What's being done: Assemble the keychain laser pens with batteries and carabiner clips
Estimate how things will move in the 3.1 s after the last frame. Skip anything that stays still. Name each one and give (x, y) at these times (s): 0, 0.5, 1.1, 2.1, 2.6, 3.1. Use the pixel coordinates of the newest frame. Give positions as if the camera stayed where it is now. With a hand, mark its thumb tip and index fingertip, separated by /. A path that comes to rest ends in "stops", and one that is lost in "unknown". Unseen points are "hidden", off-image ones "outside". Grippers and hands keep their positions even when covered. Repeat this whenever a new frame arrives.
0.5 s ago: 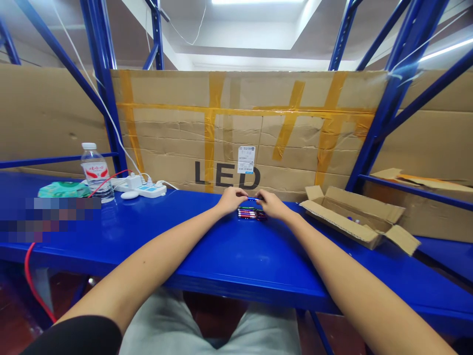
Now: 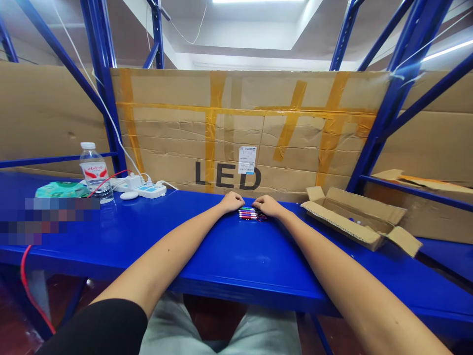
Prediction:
left hand: (243, 204)/(245, 205) (229, 207)/(230, 207) (231, 208)/(231, 207) unknown
right hand: (253, 204)/(251, 209) (276, 217)/(273, 215) (277, 219)/(272, 215) (283, 219)/(272, 214) stops

